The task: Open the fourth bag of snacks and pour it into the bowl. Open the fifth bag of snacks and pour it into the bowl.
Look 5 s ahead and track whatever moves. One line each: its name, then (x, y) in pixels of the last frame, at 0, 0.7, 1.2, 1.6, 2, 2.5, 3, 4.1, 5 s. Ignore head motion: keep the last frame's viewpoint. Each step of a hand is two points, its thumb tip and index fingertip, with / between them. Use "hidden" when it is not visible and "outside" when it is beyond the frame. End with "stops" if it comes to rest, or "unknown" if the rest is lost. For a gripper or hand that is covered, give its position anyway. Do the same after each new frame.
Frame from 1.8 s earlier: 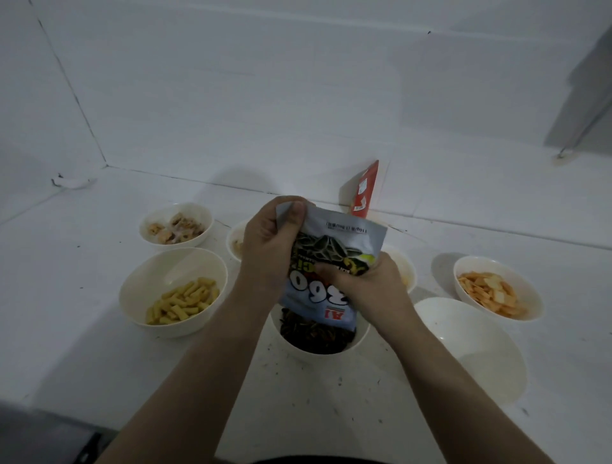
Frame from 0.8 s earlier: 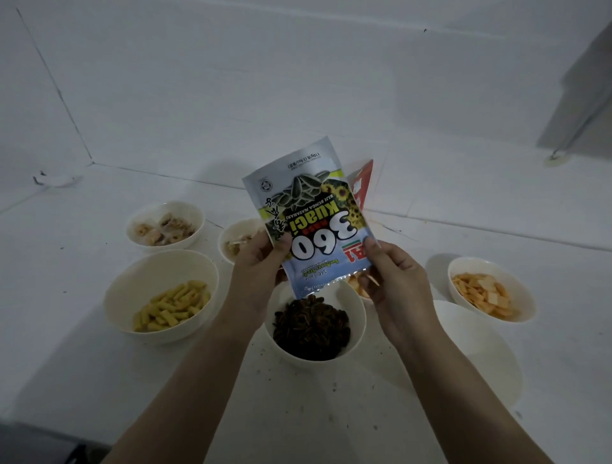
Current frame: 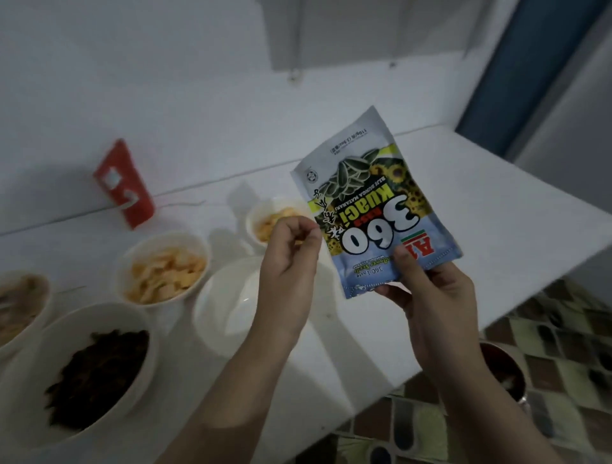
blue sunflower seed bag: (376, 209) outside outside (516, 380) (517, 380) hidden hidden hidden hidden
red Nips candy bag: (124, 186) (124, 186) (124, 186) (124, 186) (124, 186) (124, 186) (124, 186) (130, 177) (368, 202)
left hand: (316, 233)/(322, 233) outside (581, 335)/(584, 338) (505, 349)/(508, 350) (514, 349)/(514, 352) outside (449, 159)/(463, 154) (117, 159)/(112, 163) (352, 160)/(352, 183)
right hand: (402, 250)/(393, 236) outside outside (520, 388)/(519, 392) (532, 386)/(532, 384) outside (505, 165)/(497, 165) (178, 141)/(182, 154) (396, 168)/(385, 181)

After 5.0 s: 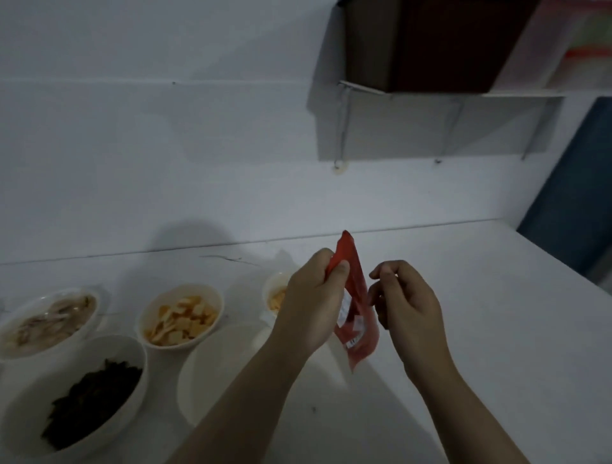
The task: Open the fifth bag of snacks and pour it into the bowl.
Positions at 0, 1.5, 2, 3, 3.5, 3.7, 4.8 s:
red Nips candy bag: (352, 301) (487, 413) (482, 413) (485, 378) (475, 377) (467, 361) (140, 330)
left hand: (341, 259)/(338, 280) (439, 348)/(439, 364) (435, 335)/(433, 360) (438, 355)/(415, 331) (407, 363)/(412, 317) (407, 333)/(410, 318) (160, 277)/(188, 285)
right hand: (387, 272)/(371, 284) (441, 340)/(446, 365) (439, 350)/(452, 367) (457, 338)/(469, 357) (464, 358)/(468, 361) (461, 345)/(452, 336) (234, 298)/(239, 339)

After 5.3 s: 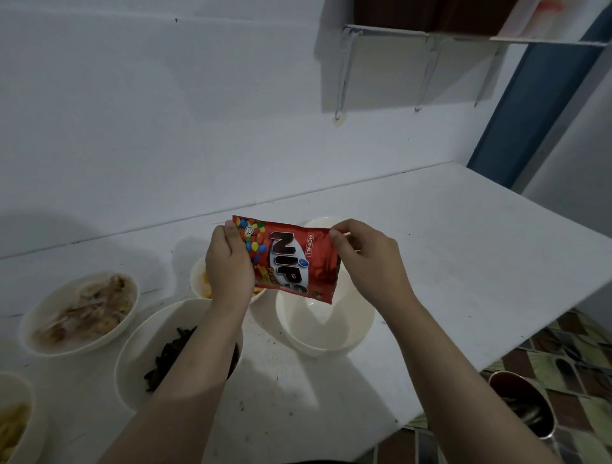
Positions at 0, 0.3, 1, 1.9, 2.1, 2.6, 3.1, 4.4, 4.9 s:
red Nips candy bag: (287, 258) (291, 266) (296, 267) (300, 262) (301, 263) (309, 267) (333, 270) (331, 274) (296, 240)
left hand: (228, 220)/(242, 231) (239, 221)/(247, 231) (254, 220)/(258, 234) (258, 219)/(263, 236) (262, 218)/(264, 237) (284, 233)/(276, 230) (314, 236)/(314, 226) (302, 234)/(310, 229) (257, 230)/(264, 221)
right hand: (336, 229)/(329, 238) (337, 253)/(338, 257) (345, 264)/(343, 264) (355, 261)/(350, 258) (355, 267)/(349, 263) (340, 249)/(328, 243) (392, 238)/(381, 215) (346, 251)/(345, 247) (330, 268)/(332, 261)

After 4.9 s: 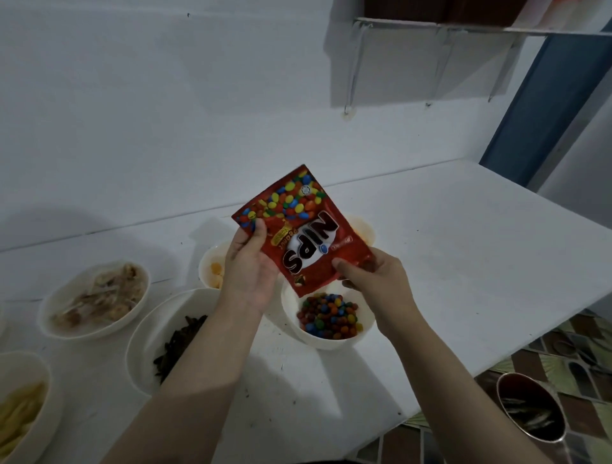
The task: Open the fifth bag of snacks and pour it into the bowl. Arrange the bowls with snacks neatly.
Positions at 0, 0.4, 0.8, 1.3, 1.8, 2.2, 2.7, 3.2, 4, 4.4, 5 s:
red Nips candy bag: (301, 232) (422, 228) outside outside (593, 415) (535, 403) hidden hidden hidden hidden hidden
small white bowl of wrapped snacks: outside outside outside outside outside outside outside outside outside outside (62, 252)
small white bowl of wrapped snacks: (95, 300) (95, 300) (95, 300) (95, 300) (95, 300) (95, 300) (95, 300) (95, 300) (95, 300) (111, 284) (151, 231)
left hand: (264, 221)/(271, 212) (368, 227)/(372, 225) (542, 254)/(558, 256) outside (562, 367)/(571, 372) (528, 373)/(533, 378) outside (512, 226)/(532, 213) outside outside (59, 275)/(85, 262)
right hand: (335, 260)/(337, 253) (463, 256)/(461, 248) outside outside outside (551, 409)/(551, 415) outside (557, 224)/(564, 227) (4, 307)/(4, 309) (88, 310)/(81, 306) (147, 253)/(134, 253)

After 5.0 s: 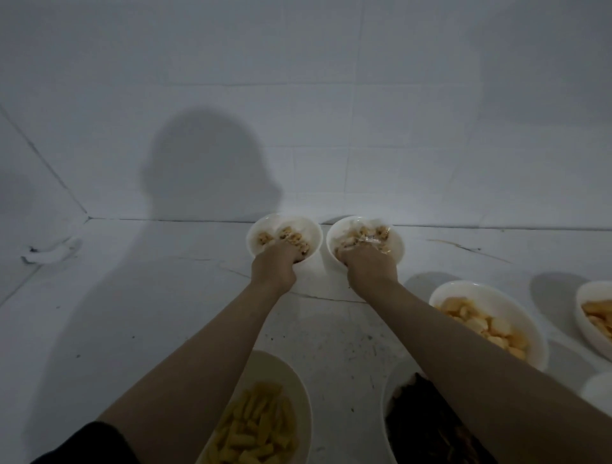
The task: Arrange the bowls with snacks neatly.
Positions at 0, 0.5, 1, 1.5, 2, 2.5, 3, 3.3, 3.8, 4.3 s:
small white bowl of orange crackers: (489, 325) (489, 325) (489, 325) (484, 325) (465, 251) stops
small white bowl of orange crackers: (599, 318) (599, 318) (599, 318) outside (572, 264) (548, 247) stops
large white bowl of sunflower seeds: (445, 421) (445, 421) (445, 421) (445, 421) (445, 421) (445, 421) (445, 421) (461, 434) (460, 320) (486, 321)
large white bowl: (599, 394) (599, 394) (599, 394) (599, 394) (599, 394) (599, 394) (599, 394) outside (597, 339) (563, 311)
left hand: (286, 266)/(304, 257) (413, 286)/(420, 278) (589, 352)/(577, 350) (564, 353)/(534, 344) (490, 273)/(488, 267) (492, 272)/(483, 263) (543, 396)/(504, 380) (532, 434)/(513, 451) (485, 364)/(489, 343) (501, 356)/(494, 329)
right hand: (362, 267)/(345, 260) (442, 304)/(435, 305) outside (611, 344)/(600, 340) (565, 286)/(546, 282) (549, 272)/(530, 266) (610, 367)/(577, 358) (571, 451)/(533, 407) (609, 386)/(552, 325) (567, 365)/(537, 336)

